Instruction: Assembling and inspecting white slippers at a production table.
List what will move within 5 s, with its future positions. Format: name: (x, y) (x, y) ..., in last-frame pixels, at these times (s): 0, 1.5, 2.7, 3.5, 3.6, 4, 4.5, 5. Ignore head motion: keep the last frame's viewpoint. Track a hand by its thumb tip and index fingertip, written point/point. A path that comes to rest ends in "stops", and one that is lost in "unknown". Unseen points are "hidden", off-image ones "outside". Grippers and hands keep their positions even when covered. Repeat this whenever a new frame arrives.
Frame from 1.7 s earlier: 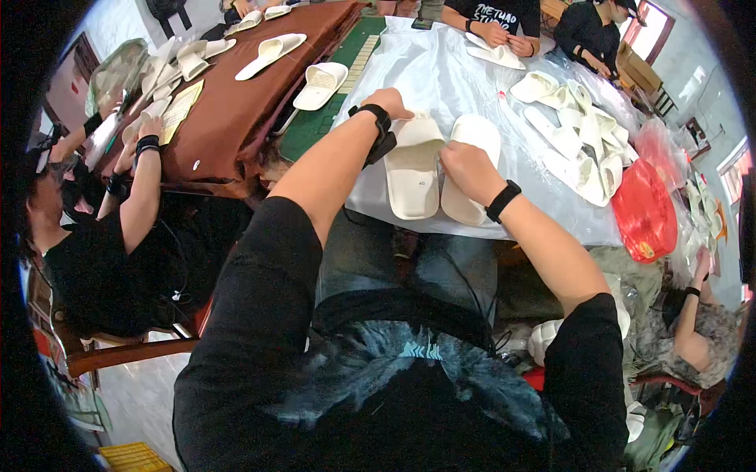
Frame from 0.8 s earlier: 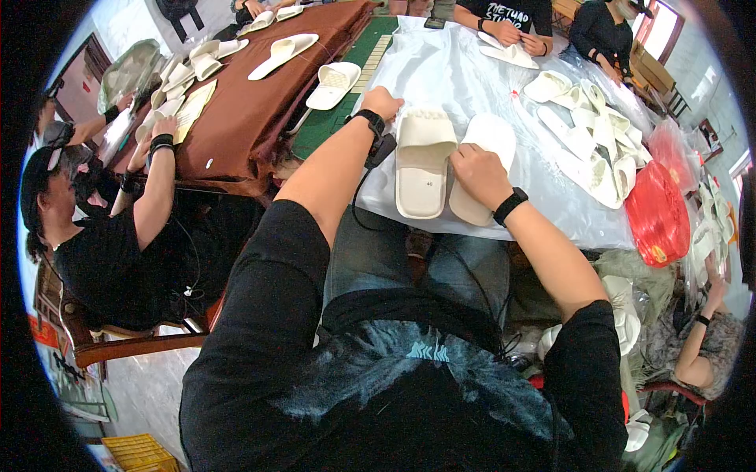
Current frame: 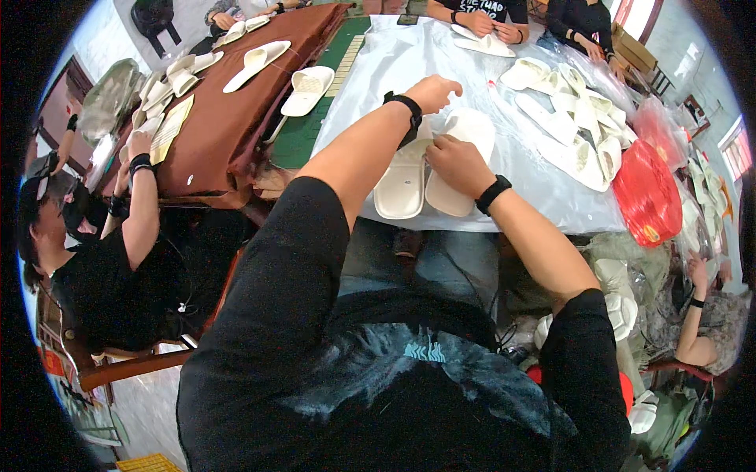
thin clear plastic loop fastener: (442, 122) (443, 108) (447, 105) (437, 113) stops
left hand: (447, 100)/(455, 95) (441, 94)/(441, 95) (440, 109)/(439, 110) (437, 116)/(437, 114) stops
right hand: (436, 160)/(436, 155) (453, 137)/(446, 119) (449, 100)/(449, 105) (438, 111)/(438, 109) stops

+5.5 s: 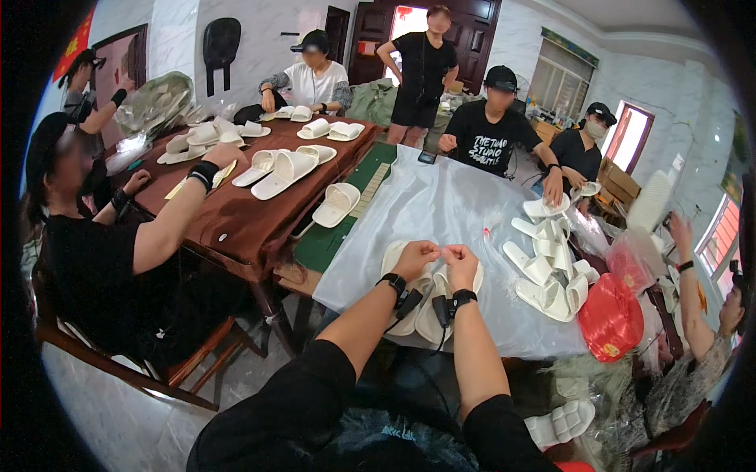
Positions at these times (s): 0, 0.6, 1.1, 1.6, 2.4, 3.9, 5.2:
white slide slipper: (402, 289) (402, 289) (402, 289) (402, 289) (402, 289) (408, 283) (609, 296)
white slide slipper: (448, 297) (448, 297) (448, 297) (448, 297) (448, 297) (461, 286) (634, 315)
left hand: (440, 255)/(442, 253) (442, 254)/(443, 252) (442, 254)/(442, 253) (442, 252)/(441, 251) (441, 253)/(441, 251) (239, 112)/(251, 82) (437, 285)/(439, 285)
right hand: (445, 253)/(447, 252) (446, 251)/(448, 251) (444, 251)/(446, 250) (442, 251)/(446, 250) (443, 250)/(445, 250) (414, 284)/(430, 273) (463, 317)/(447, 303)

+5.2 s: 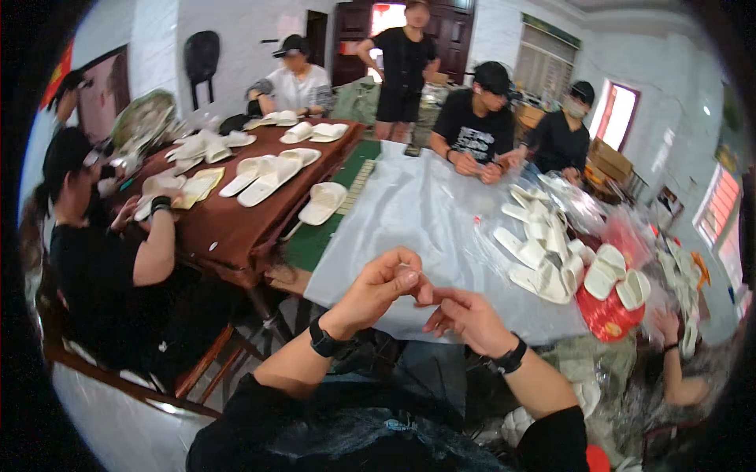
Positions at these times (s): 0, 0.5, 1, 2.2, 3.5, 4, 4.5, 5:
white slide slipper: (243, 176) (243, 176) (243, 176) (396, 256) (404, 273) stops
white slide slipper: (269, 181) (269, 181) (271, 180) (448, 294) (443, 278) stops
thin clear plastic loop fastener: hidden hidden hidden hidden (424, 320) (433, 320) (423, 312) (422, 285)
left hand: (412, 273)/(415, 273) (369, 237)/(371, 227) (282, 176)/(289, 163) (390, 268)/(393, 258) (400, 323)/(406, 307) (426, 319)/(434, 310) (407, 304)/(411, 300) (401, 280)/(409, 277)
right hand: (447, 303)/(430, 291) (428, 307)/(423, 315) (454, 297)/(449, 304) (470, 288)/(469, 291) (446, 319)/(451, 325) (440, 324)/(444, 330) (437, 328)/(441, 331) (433, 298)/(438, 304)

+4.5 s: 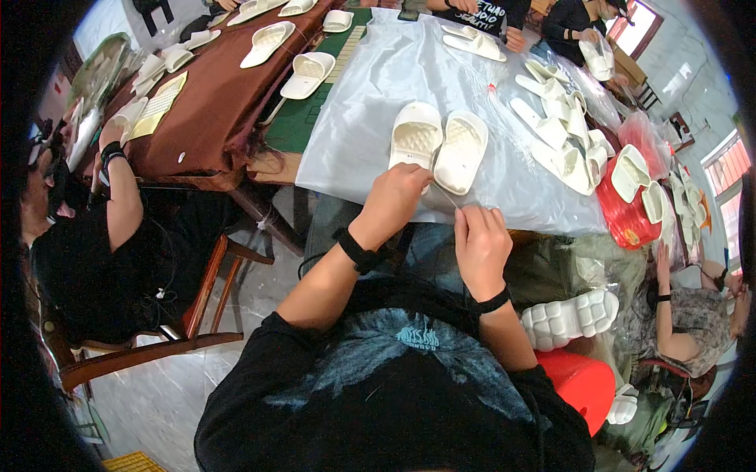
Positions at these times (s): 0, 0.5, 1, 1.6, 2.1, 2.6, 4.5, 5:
white slide slipper: (415, 145) (415, 145) (415, 145) (415, 145) (418, 149) (411, 162) stops
thin clear plastic loop fastener: (444, 194) (439, 160) (435, 158) hidden hidden hidden hidden (461, 109)
left hand: (423, 184)/(428, 179) (413, 154)/(422, 151) (419, 147)/(420, 146) (400, 112)/(401, 107) (420, 105)/(401, 108) (407, 92)/(408, 87) (445, 100)/(437, 100) (455, 100)/(449, 98)
right hand: (462, 213)/(467, 218) (455, 176)/(461, 183) (455, 188)/(456, 188) (470, 161)/(470, 162) (468, 153)/(469, 154) (462, 152)/(462, 149) (451, 150)/(450, 148) (474, 132)/(471, 116)

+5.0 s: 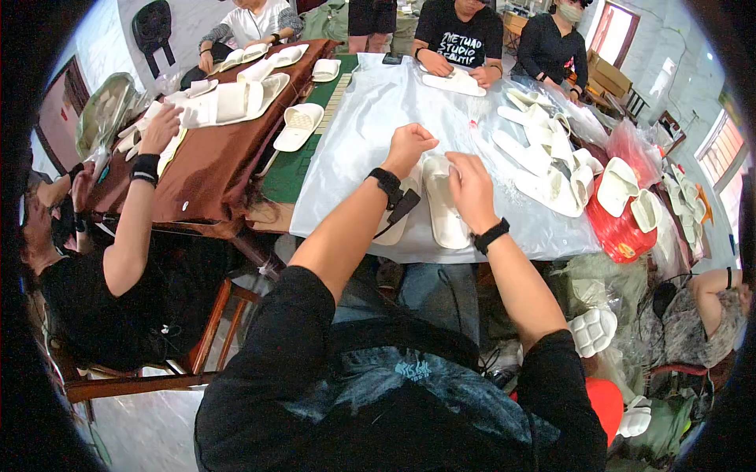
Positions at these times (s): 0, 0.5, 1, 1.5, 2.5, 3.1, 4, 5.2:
thin clear plastic loop fastener: (441, 151) (422, 143) (420, 136) (420, 134) (427, 145) (425, 149) (419, 145) (424, 152)
left hand: (436, 143)/(430, 141) (418, 136)/(414, 137) (409, 133)/(409, 132) (411, 135)/(415, 134) (424, 149)/(427, 150) (422, 148)/(426, 147) (415, 145)/(418, 145) (421, 153)/(424, 153)
right hand: (453, 173)/(448, 157) (427, 149)/(421, 148) (424, 136)/(424, 141) (427, 136)/(424, 137) (433, 141)/(430, 143) (429, 154)/(434, 147) (422, 149)/(424, 147) (429, 151)/(430, 149)

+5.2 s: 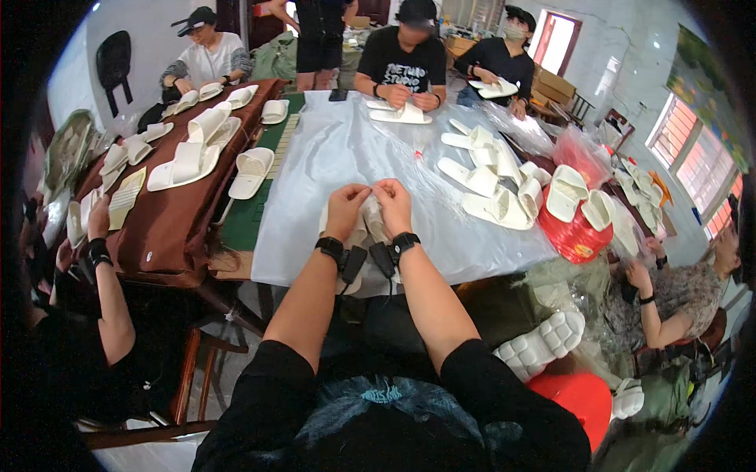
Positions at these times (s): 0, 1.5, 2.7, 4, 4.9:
left hand: (368, 191)/(371, 190) (373, 194)/(372, 193) (341, 100)/(341, 66) (302, 140)/(308, 108) (301, 158)/(306, 136)

